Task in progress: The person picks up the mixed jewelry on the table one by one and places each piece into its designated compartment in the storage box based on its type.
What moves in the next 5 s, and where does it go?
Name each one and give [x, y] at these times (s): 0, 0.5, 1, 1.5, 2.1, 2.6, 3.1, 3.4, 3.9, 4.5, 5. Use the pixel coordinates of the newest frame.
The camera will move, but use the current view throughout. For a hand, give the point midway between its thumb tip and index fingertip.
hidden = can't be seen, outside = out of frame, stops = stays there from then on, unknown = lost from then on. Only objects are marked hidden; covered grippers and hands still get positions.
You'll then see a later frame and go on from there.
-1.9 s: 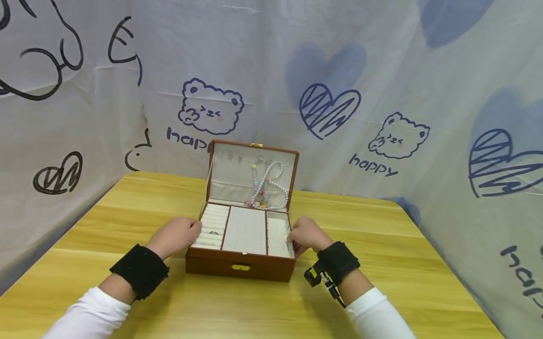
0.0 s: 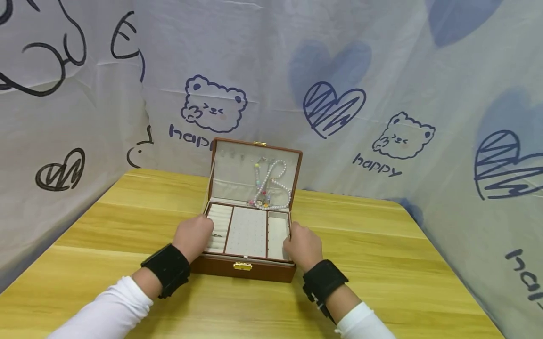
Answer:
brown leather jewelry box: [250, 211] [250, 211] [250, 212] [249, 213] [248, 216] [247, 222] [249, 217] [249, 215] [248, 218] [246, 221] [244, 228]
white pearl necklace: [274, 186] [274, 186] [274, 186] [274, 186] [274, 186] [274, 186] [274, 186] [278, 197] [267, 211] stops
left hand: [206, 228] [212, 148] [222, 147] [217, 148] [213, 161] [207, 172] [212, 156] [214, 154] [212, 157] [207, 169] [202, 184]
right hand: [288, 235] [300, 162] [293, 157] [297, 162] [299, 174] [298, 184] [305, 184] [285, 215] [305, 179] [298, 182] [296, 197]

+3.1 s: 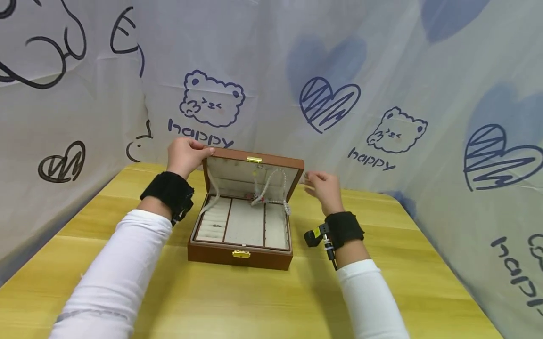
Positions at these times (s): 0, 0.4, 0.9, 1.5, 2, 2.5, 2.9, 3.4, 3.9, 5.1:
brown leather jewelry box: [247, 209] [247, 207] [247, 209] [244, 212] [243, 219] [243, 223] stops
white pearl necklace: [274, 189] [275, 188] [265, 199] [265, 199] [265, 199] [265, 199] hidden hidden hidden hidden
left hand: [211, 150] [213, 148] [211, 151] [206, 163] [202, 177] [199, 195] [198, 214] [197, 228] [211, 228] [208, 229]
right hand: [301, 177] [282, 207] [302, 173] [294, 175] [293, 189] [292, 202] [288, 222] [286, 235] [269, 237] [277, 240]

